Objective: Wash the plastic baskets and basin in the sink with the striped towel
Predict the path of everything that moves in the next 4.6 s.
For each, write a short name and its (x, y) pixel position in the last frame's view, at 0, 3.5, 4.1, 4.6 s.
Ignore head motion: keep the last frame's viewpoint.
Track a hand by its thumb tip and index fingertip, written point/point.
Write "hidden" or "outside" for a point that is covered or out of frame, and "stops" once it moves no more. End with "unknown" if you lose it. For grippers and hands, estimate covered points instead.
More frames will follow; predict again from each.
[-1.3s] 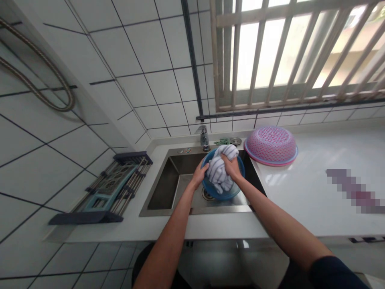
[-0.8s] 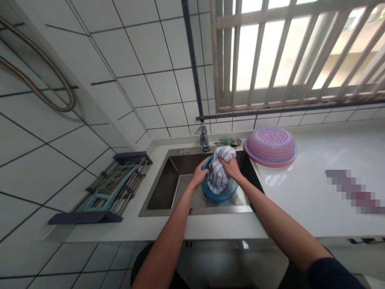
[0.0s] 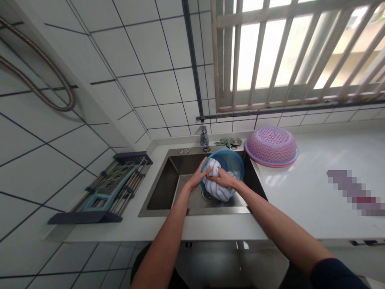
blue plastic basin: (224, 169) (217, 167) (208, 173) (192, 171)
striped white towel: (218, 182) (221, 173) (228, 178) (214, 183)
left hand: (212, 168)/(208, 157) (205, 161)/(204, 154) (204, 169)/(203, 156) (202, 160)/(205, 160)
right hand: (208, 177)/(209, 177) (222, 165)/(221, 164) (221, 163)/(226, 160) (208, 178)/(209, 173)

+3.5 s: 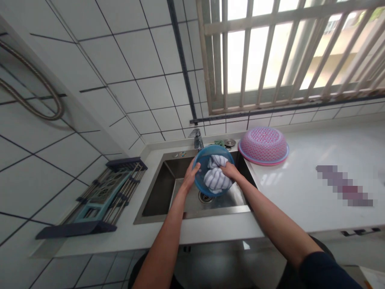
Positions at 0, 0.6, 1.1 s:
blue plastic basin: (213, 169) (204, 175) (188, 175)
striped white towel: (217, 175) (224, 180) (210, 185)
left hand: (200, 163)/(199, 157) (200, 171)/(199, 159) (198, 163)/(201, 163)
right hand: (217, 167)/(217, 165) (217, 165)/(222, 161) (204, 181)/(205, 176)

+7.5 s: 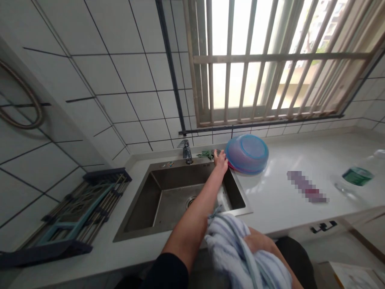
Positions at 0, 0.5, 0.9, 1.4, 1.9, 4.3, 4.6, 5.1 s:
striped white towel: hidden hidden hidden (166, 185) (49, 211) (63, 201) stops
small green cloth: (206, 154) (206, 154) (206, 154) (206, 154) (206, 154) hidden (203, 155) (198, 162)
left hand: (227, 152)/(216, 148) (249, 169)/(257, 155) unknown

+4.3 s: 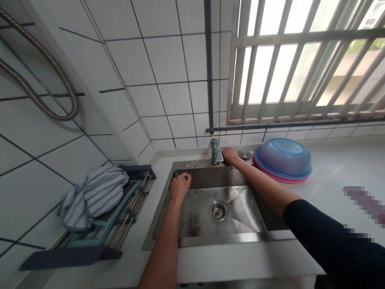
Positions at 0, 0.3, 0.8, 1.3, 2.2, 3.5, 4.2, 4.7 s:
small green cloth: hidden (229, 153) (225, 161) hidden hidden hidden (135, 244) hidden
left hand: (190, 175)/(190, 179) (191, 175)/(191, 179) (192, 174)/(192, 178) (187, 175)/(187, 180) (166, 252)/(166, 269) (162, 263)/(167, 274) (158, 270)/(163, 283) outside

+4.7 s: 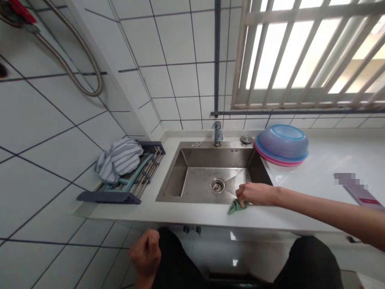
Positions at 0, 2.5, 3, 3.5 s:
left hand: (152, 232)/(158, 241) (166, 197)/(168, 207) stops

